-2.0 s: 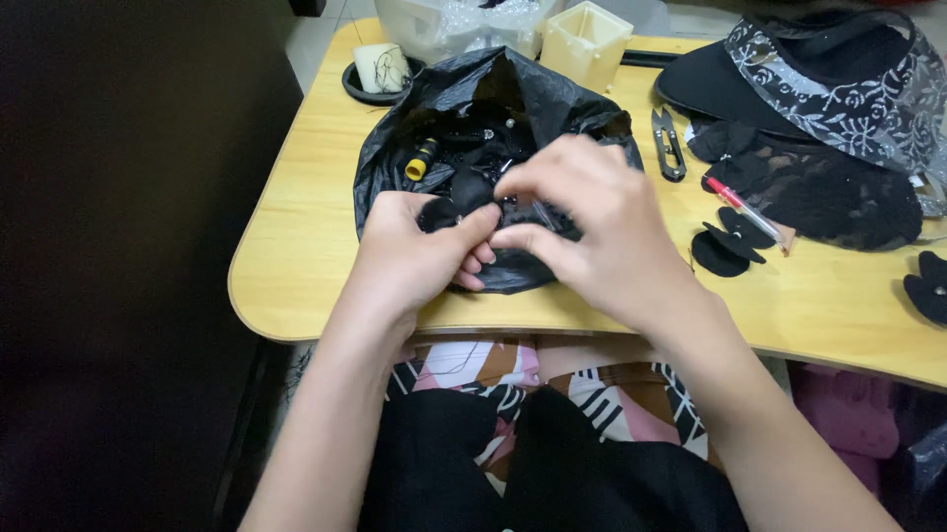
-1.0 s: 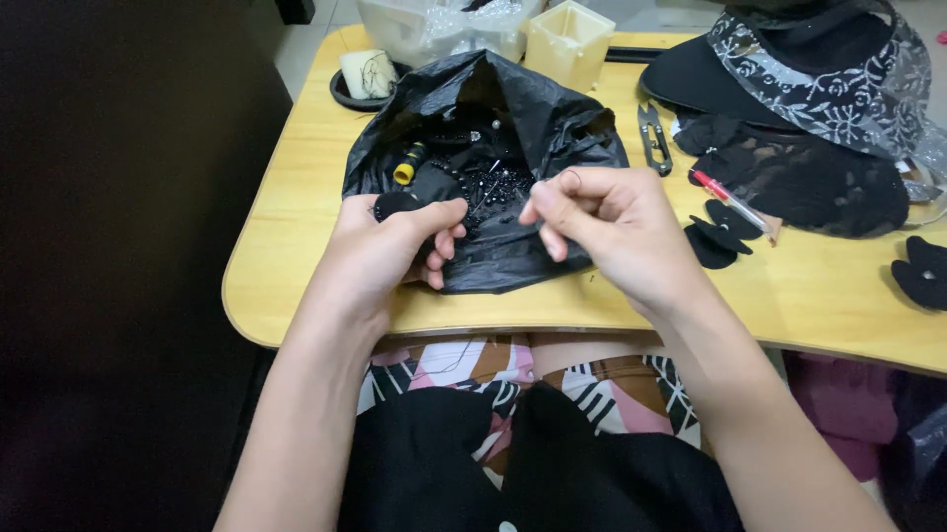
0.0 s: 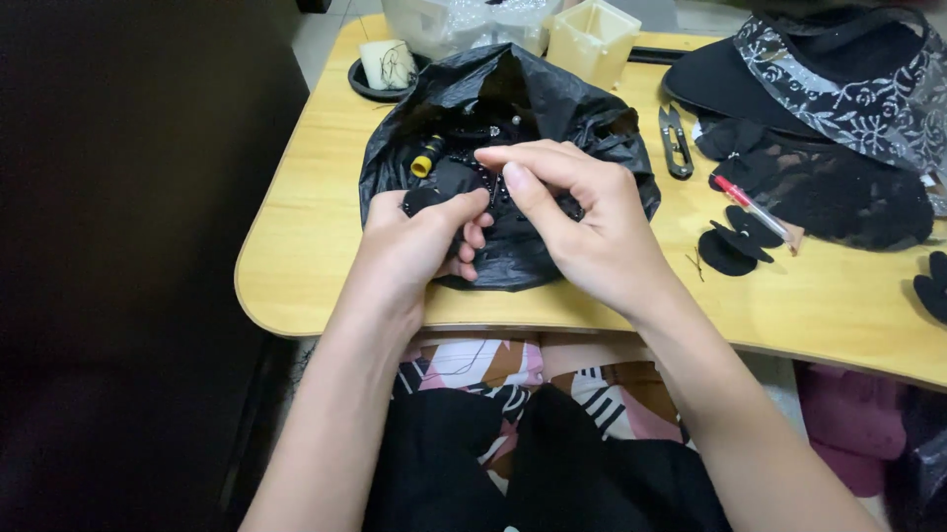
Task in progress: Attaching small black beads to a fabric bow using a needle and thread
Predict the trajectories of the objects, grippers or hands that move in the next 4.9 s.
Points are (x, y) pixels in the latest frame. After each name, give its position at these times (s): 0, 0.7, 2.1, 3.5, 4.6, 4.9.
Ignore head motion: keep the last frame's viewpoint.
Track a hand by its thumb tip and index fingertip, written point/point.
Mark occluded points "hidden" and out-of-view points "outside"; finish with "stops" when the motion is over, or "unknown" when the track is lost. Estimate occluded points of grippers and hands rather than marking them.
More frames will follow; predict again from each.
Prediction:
black fabric bow with beaded edge: (442, 189) (441, 187) (324, 148) (468, 246) (489, 241) (496, 247)
sewing needle with black thread: (494, 171) hidden hidden (557, 178) (514, 181) (502, 192)
left hand: (485, 193)/(483, 219) (485, 178)/(486, 201) (360, 130)/(371, 150) (473, 207)/(469, 189) (487, 187)/(495, 194) (491, 196)/(493, 207)
right hand: (511, 173)/(480, 156) (572, 168)/(575, 143) (535, 248)/(532, 230) (564, 175)/(570, 195) (532, 191)/(519, 183) (514, 191)/(508, 213)

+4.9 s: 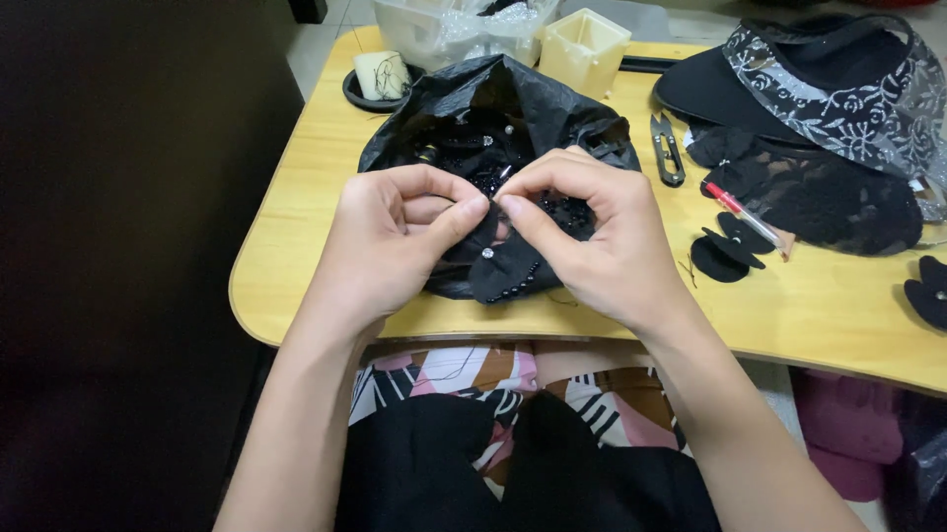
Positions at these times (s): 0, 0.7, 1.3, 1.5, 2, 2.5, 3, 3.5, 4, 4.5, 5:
black fabric bow with beaded edge: (488, 253) (478, 244) (340, 212) (343, 217) (385, 221) (413, 204) (407, 216) (414, 181) (428, 188) (429, 186) (436, 188)
sewing needle with black thread: (493, 198) (515, 196) (555, 190) (572, 178) (654, 133) (698, 130) (663, 131) (557, 164) (488, 199) stops
left hand: (482, 202)/(485, 213) (467, 193)/(478, 204) (331, 173)/(321, 148) (342, 183)/(331, 165) (388, 194)/(400, 185) (412, 232)/(426, 175) (374, 188)/(409, 182) (446, 186)/(445, 197) (456, 194)/(458, 197) (458, 196)/(453, 200) (463, 196)/(461, 200)
right hand: (504, 197)/(499, 218) (534, 193)/(527, 207) (567, 191)/(562, 211) (588, 186)/(572, 194) (655, 140)/(648, 152) (694, 135)/(682, 161) (657, 141)/(649, 161) (560, 166)/(557, 168) (510, 195)/(507, 202) (518, 198)/(516, 201) (513, 203)/(510, 203)

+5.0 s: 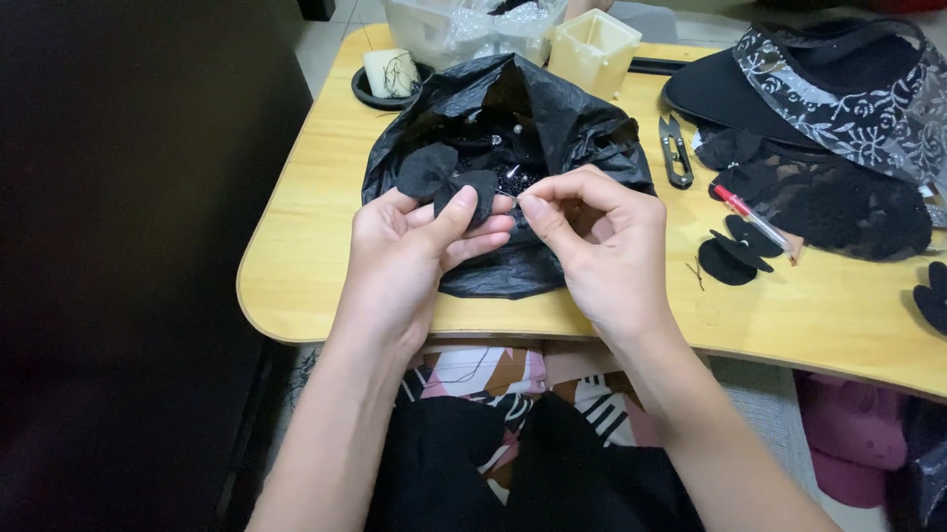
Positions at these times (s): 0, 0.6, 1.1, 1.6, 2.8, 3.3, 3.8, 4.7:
black fabric bow with beaded edge: (448, 183) (465, 186) (482, 196) (463, 194) (467, 187) (446, 207) (447, 190) (446, 189)
sewing needle with black thread: (507, 195) (503, 191) (498, 192) hidden (550, 152) (704, 100) (509, 213) (505, 215)
left hand: (475, 191)/(473, 195) (495, 206)/(490, 192) (515, 216)/(481, 211) (492, 217)/(460, 183) (493, 215)/(466, 180) (466, 233)/(434, 190) (476, 214)/(459, 196) (475, 212)/(453, 192)
right hand: (525, 198)/(522, 199) (515, 187)/(527, 168) (509, 194)/(512, 204) (558, 120)/(563, 147) (544, 173)/(542, 182) (694, 106)/(695, 126) (524, 212)/(518, 215) (519, 218)/(516, 220)

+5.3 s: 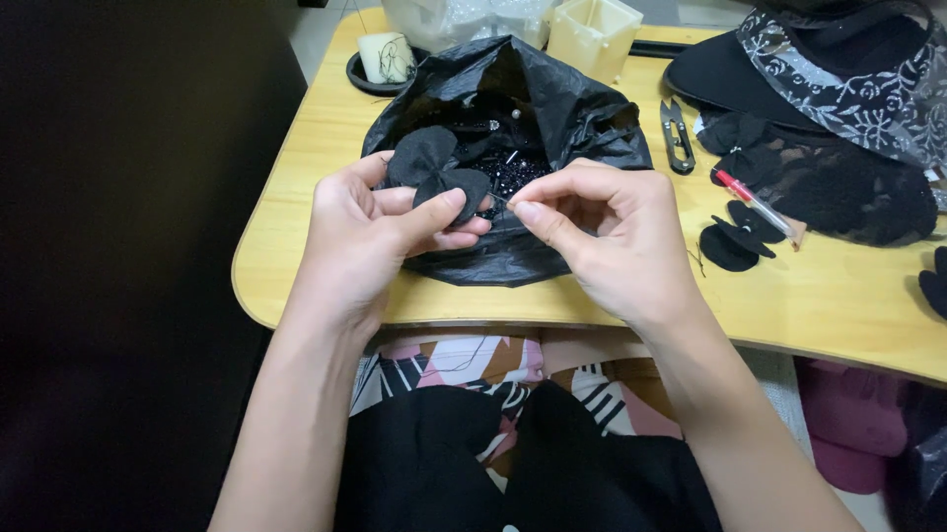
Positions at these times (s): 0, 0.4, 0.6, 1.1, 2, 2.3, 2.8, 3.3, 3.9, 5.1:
black fabric bow with beaded edge: (438, 174) (442, 173) (445, 171) (449, 172) (456, 170) (475, 182) (405, 158) (433, 161) (424, 151) (439, 167)
sewing needle with black thread: (500, 201) (501, 200) (503, 200) (501, 202) (504, 180) (498, 186) (507, 190) (492, 188) (495, 201) hidden
left hand: (469, 197)/(449, 178) (472, 196)/(455, 177) (476, 196)/(451, 171) (482, 199)/(464, 184) (494, 193)/(465, 166) (511, 200)/(470, 173) (442, 172)/(401, 159) (472, 181)/(430, 151) (462, 170)/(420, 151) (477, 188)/(434, 160)
right hand: (515, 205)/(512, 205) (515, 204)/(512, 204) (517, 205)/(511, 203) (511, 210)/(509, 203) (517, 180)/(519, 161) (513, 186)/(516, 192) (508, 197)/(507, 208) (494, 202)/(506, 185) (499, 218)/(484, 179) (584, 142)/(578, 141)

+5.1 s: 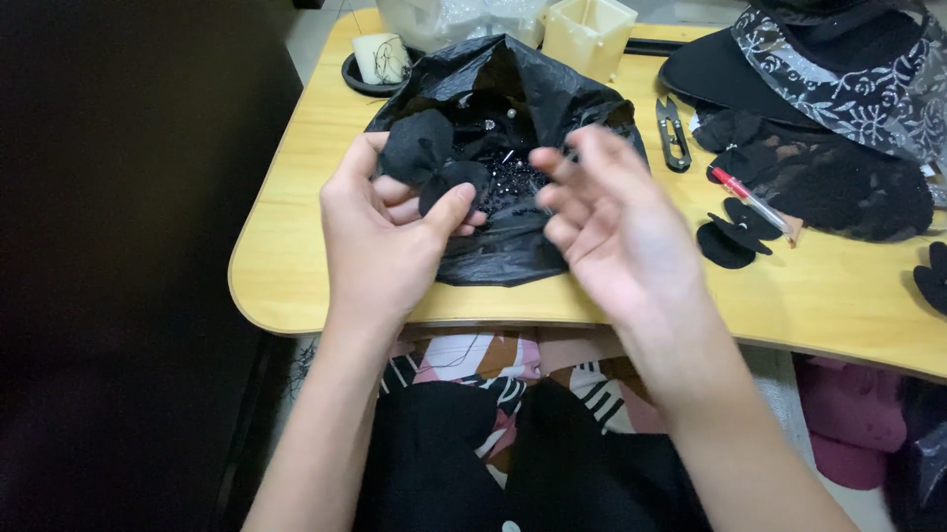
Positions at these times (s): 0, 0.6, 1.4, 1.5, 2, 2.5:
sewing needle with black thread: hidden (696, 83) (530, 138) hidden hidden hidden
black metal thread snips: (672, 134) (672, 134) (672, 134) (669, 134) (663, 132) (700, 86)
left hand: (473, 188)/(430, 161) (450, 204)/(403, 163) (498, 200)/(489, 207) (498, 194)/(488, 207) (496, 184)/(488, 194) (489, 182)/(488, 189)
right hand: (581, 141)/(574, 141) (684, 93)/(677, 97) (556, 133)/(546, 123) (605, 108)/(593, 121) (664, 155)/(689, 151) (717, 135)/(724, 98)

